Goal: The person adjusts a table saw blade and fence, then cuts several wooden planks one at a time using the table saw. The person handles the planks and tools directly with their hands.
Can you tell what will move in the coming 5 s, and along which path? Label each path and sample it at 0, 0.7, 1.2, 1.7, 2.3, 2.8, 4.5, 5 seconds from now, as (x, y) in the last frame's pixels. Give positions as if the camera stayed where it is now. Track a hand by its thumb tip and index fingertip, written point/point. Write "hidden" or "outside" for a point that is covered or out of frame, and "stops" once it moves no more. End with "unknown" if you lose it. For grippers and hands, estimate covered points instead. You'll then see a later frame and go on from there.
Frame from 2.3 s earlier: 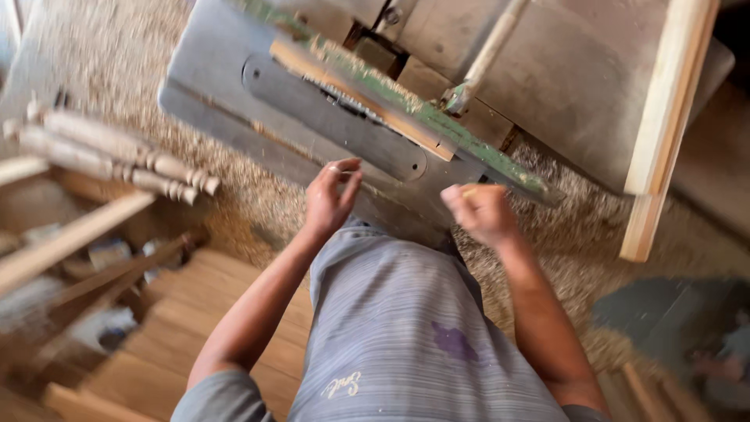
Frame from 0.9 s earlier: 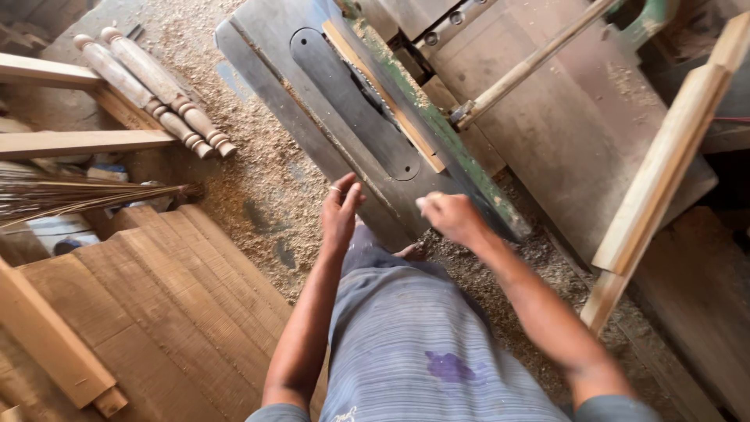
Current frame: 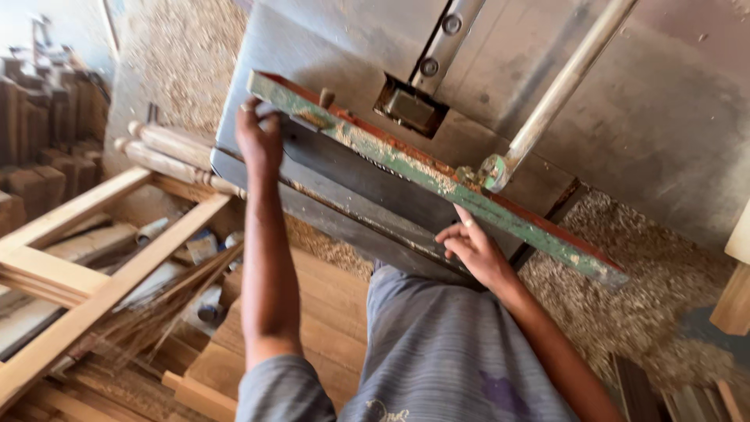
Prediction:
short thin wooden strip: (312, 120) outside (743, 136) outside outside stops
long wooden plank: (736, 299) (736, 299) outside outside outside outside hidden hidden
left hand: (271, 113)/(262, 96) (502, 202)/(441, 148) outside outside (700, 223)/(679, 207) outside unknown
right hand: (450, 240)/(461, 195) (537, 276)/(537, 247) outside/(742, 315) outside (723, 230)/(720, 207) outside unknown

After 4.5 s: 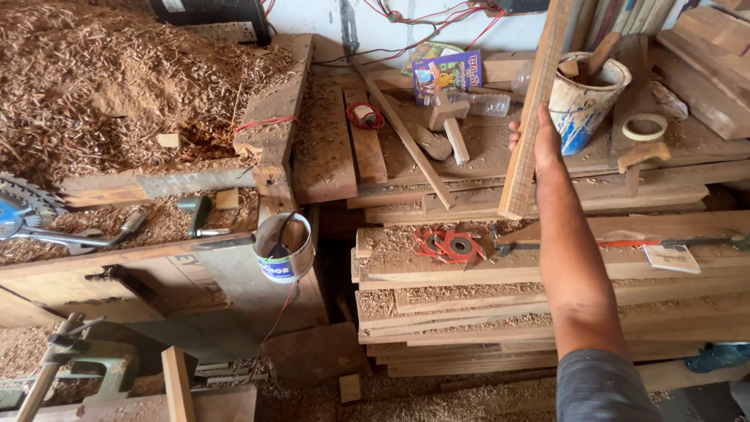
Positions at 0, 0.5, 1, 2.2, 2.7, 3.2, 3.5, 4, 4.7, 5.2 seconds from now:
long wooden plank: (539, 88) (543, 95) (498, 150) outside outside outside outside outside outside outside
right hand: (545, 104)/(525, 112) (538, 111)/(523, 115) (498, 169)/(466, 183) outside outside outside outside outside outside outside

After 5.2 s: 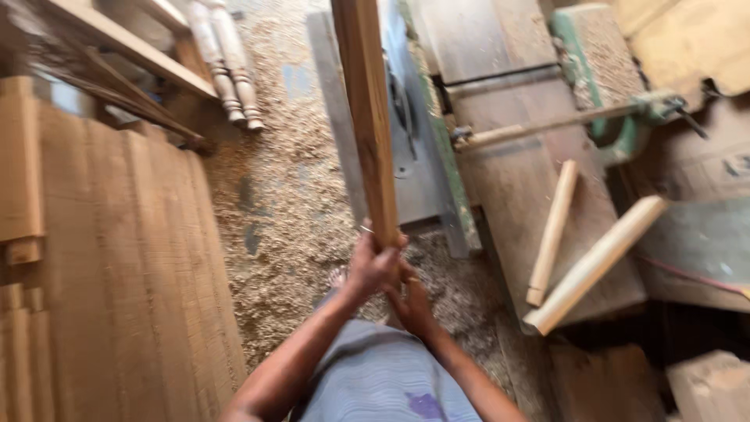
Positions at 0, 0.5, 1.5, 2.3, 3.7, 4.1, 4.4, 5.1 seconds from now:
long wooden plank: (371, 129) (239, 194) (281, 158) (273, 157) (273, 157) (273, 161) (274, 174) (312, 186)
left hand: (399, 243)/(396, 236) (263, 210)/(250, 196) (291, 166)/(279, 159) (291, 159)/(278, 163) (291, 156)/(277, 166) (295, 163)/(277, 161) (281, 186)/(280, 168) (277, 196)/(282, 177)
right hand: (388, 285)/(393, 260) (291, 190)/(299, 159) (300, 163)/(316, 140) (301, 161)/(315, 139) (304, 159)/(318, 139) (307, 157)/(319, 137) (307, 182)/(318, 166) (439, 221)/(445, 212)

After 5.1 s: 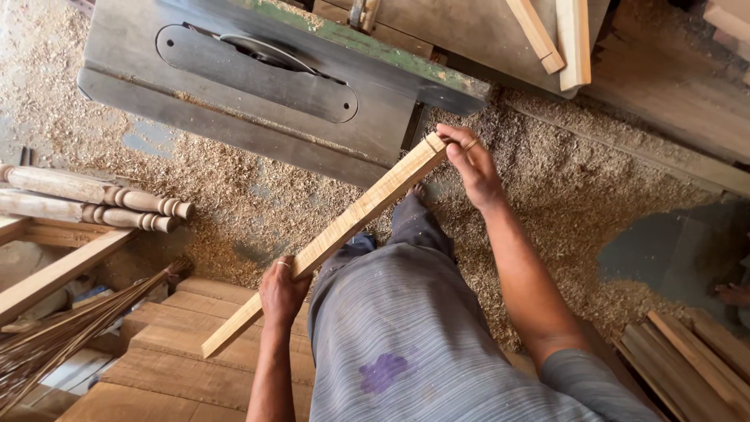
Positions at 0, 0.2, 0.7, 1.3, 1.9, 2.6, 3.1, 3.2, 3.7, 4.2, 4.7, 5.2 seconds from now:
short thin wooden strip: (530, 23) (530, 23) (530, 23) (530, 23) (530, 23) (530, 23) (530, 23) (530, 23) (530, 23) (530, 23) (530, 23) outside
long wooden plank: (326, 243) (332, 243) (338, 252) (293, 262) (276, 268) (278, 267) (319, 233) (332, 217) (428, 58) (551, 102) (536, 150) (552, 144)
left hand: (308, 272)/(292, 258) (310, 277)/(299, 258) (322, 286)/(308, 271) (303, 266)/(292, 267) (288, 259)/(281, 269) (293, 256)/(274, 259) (320, 267)/(289, 258) (327, 256)/(297, 245) (474, 187)/(452, 158) (590, 107)/(561, 92) (510, 68)/(487, 28) (511, 78)/(486, 34)
right hand: (449, 149)/(437, 131) (449, 151)/(438, 135) (420, 140)/(415, 133) (269, 206)/(288, 205) (262, 199)/(279, 201) (258, 199)/(275, 199) (400, 172)/(399, 173) (431, 161)/(425, 162) (524, 178)/(513, 159) (582, 207)/(583, 184) (565, 191)/(554, 209) (547, 53)/(561, 31)

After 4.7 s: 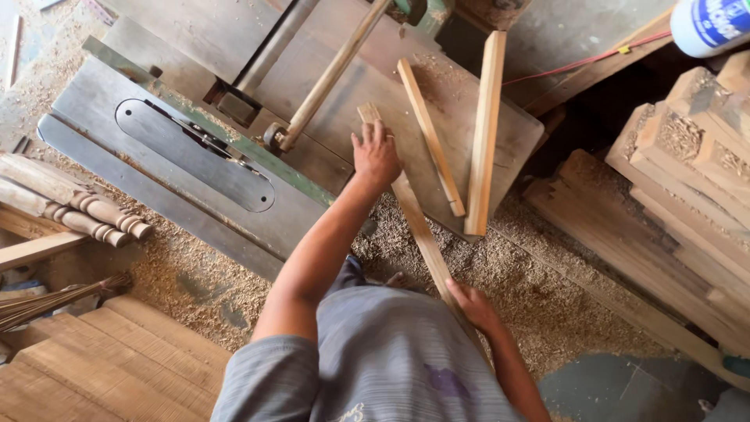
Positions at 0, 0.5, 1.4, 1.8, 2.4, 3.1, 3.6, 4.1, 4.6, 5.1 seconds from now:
short thin wooden strip: (430, 137) (427, 125) (402, 128) (404, 126) (402, 120) stops
long wooden plank: (424, 238) (431, 235) (431, 208) (427, 199) (427, 198) (425, 203) (418, 193) (422, 194) (428, 176) (427, 168)
green saw fence with metal rod: (234, 141) (234, 141) (234, 141) (234, 141) (234, 141) (234, 141) (234, 141) (234, 141) (234, 141) (272, 151)
left hand: (401, 162)/(384, 127) (402, 171)/(384, 131) (408, 169)/(386, 122) (413, 174)/(391, 123) (406, 163)/(391, 120) (410, 178)/(387, 125) (385, 130)/(374, 97) (386, 139)/(373, 113) (393, 129)/(379, 100) (402, 131)/(389, 121)
right hand: (451, 282)/(447, 298) (431, 155)/(447, 139) (413, 137)/(416, 131) (394, 104)/(403, 108) (383, 90)/(406, 105) (403, 101)/(403, 94) (430, 90)/(439, 69) (340, 38)/(348, 14) outside outside

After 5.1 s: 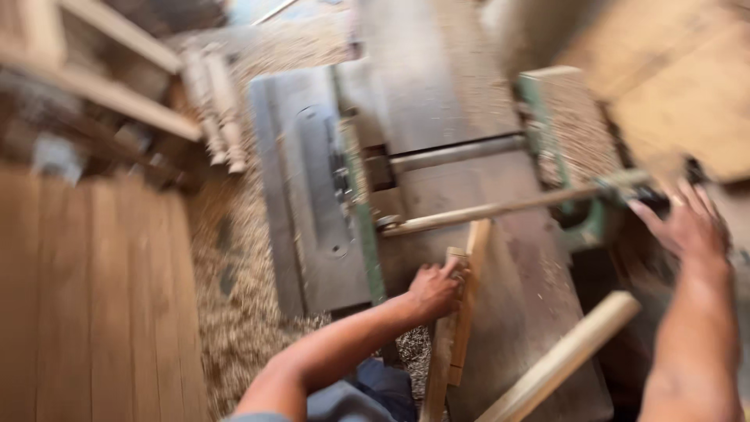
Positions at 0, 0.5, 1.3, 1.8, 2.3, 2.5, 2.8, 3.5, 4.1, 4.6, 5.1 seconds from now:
long wooden plank: (441, 352) (446, 360) (427, 398) (377, 370) (385, 379) (384, 366) (389, 360) (378, 320) (378, 300) (370, 281) (370, 277)
green saw fence with metal rod: (361, 211) (383, 210) (397, 209) stops
left hand: (456, 306)/(455, 287) (463, 309)/(472, 293) (456, 336)/(476, 299) (357, 421)/(348, 362) (374, 366)/(366, 331) (375, 345)/(365, 314) (377, 323)/(367, 300) (370, 293)/(361, 268) (374, 274)/(362, 247) (367, 289)/(358, 261) (366, 285)/(358, 256)
right hand: (630, 202)/(665, 178) (648, 224)/(669, 221) outside outside outside outside outside (393, 399)/(397, 402) (392, 372)/(396, 376) (390, 349)/(397, 347) (396, 384)/(391, 396)

